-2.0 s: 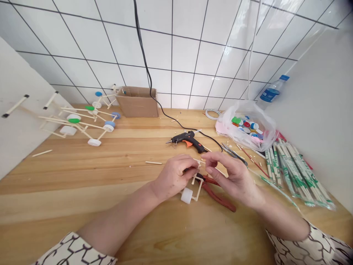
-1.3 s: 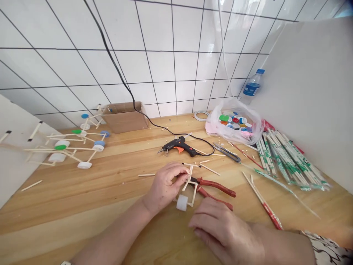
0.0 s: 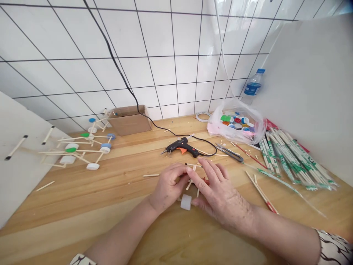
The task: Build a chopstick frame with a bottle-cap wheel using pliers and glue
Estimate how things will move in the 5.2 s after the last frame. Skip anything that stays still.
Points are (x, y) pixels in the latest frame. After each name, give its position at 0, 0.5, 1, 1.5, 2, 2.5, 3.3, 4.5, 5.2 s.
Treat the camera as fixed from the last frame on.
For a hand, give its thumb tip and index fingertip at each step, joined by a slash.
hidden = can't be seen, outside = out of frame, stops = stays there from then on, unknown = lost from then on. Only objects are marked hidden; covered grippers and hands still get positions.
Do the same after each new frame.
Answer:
chopstick frame with white bottle-cap wheel: (191, 189) (190, 189) (190, 190) (191, 190) (190, 190) (188, 190) (185, 190) (179, 192) (180, 192)
left hand: (192, 173)/(194, 177) (191, 175)/(194, 175) (191, 175)/(195, 174) (191, 175)/(195, 175) (190, 175)/(195, 175) (178, 164)/(182, 161) (193, 155)/(188, 163) (192, 158)/(181, 165) (191, 158)/(185, 163)
right hand: (193, 195)/(187, 169) (193, 201)/(183, 179) (193, 203)/(181, 186) (192, 204)/(182, 185) (192, 203)/(183, 184) (194, 203)/(182, 185) (195, 199)/(184, 185) stops

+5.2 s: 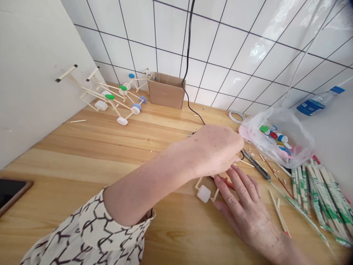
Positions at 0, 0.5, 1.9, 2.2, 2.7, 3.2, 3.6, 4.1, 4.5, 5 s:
left hand: (237, 156)/(226, 157) (236, 156)/(226, 158) (236, 156)/(226, 160) (236, 156)/(227, 161) (236, 157)/(226, 160) (236, 157)/(227, 159) (237, 157)/(226, 161) (215, 145)/(213, 147) (175, 153)/(179, 152) (178, 155)/(179, 159)

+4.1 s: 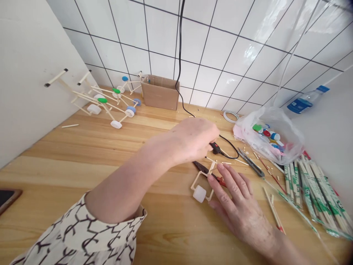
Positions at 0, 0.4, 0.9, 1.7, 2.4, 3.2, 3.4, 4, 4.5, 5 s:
chopstick frame with white bottle-cap wheel: (205, 182) (205, 182) (204, 182) (202, 182) (202, 182) (207, 183) (208, 184) (208, 184) (214, 184) (216, 185)
short cut chopstick piece: hidden (174, 156) (179, 156) hidden hidden (205, 178) (206, 180) (211, 178) (217, 169) (215, 169)
left hand: (208, 145)/(207, 147) (170, 154)/(174, 153) (173, 156)/(175, 160) (202, 160)/(207, 161) (198, 163)/(202, 165) (205, 176)/(212, 183) (206, 177)/(213, 187) (209, 180)/(215, 184) (216, 170)/(220, 173) (216, 171)/(219, 174)
right hand: (215, 195)/(208, 179) (215, 195)/(209, 179) (215, 195)/(209, 180) (215, 193)/(208, 177) (215, 194)/(208, 178) (223, 191)/(217, 171) (221, 189)/(217, 170) (219, 188)/(216, 170) (221, 187)/(218, 171) (235, 181)/(227, 177)

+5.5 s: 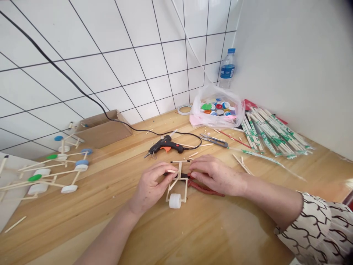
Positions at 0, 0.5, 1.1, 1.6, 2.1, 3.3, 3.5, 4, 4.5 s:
right hand: (191, 173)/(191, 180) (195, 177)/(192, 185) (190, 168)/(188, 176) (185, 165)/(180, 169) (186, 168)/(181, 172) (186, 173)/(179, 173) (186, 173)/(179, 172) (184, 175)/(181, 176) (191, 166)/(194, 170)

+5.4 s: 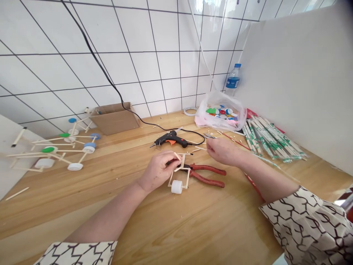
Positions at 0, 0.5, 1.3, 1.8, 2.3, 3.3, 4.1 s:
right hand: (210, 149)/(209, 152) (195, 153)/(193, 157) (193, 155)/(191, 159) stops

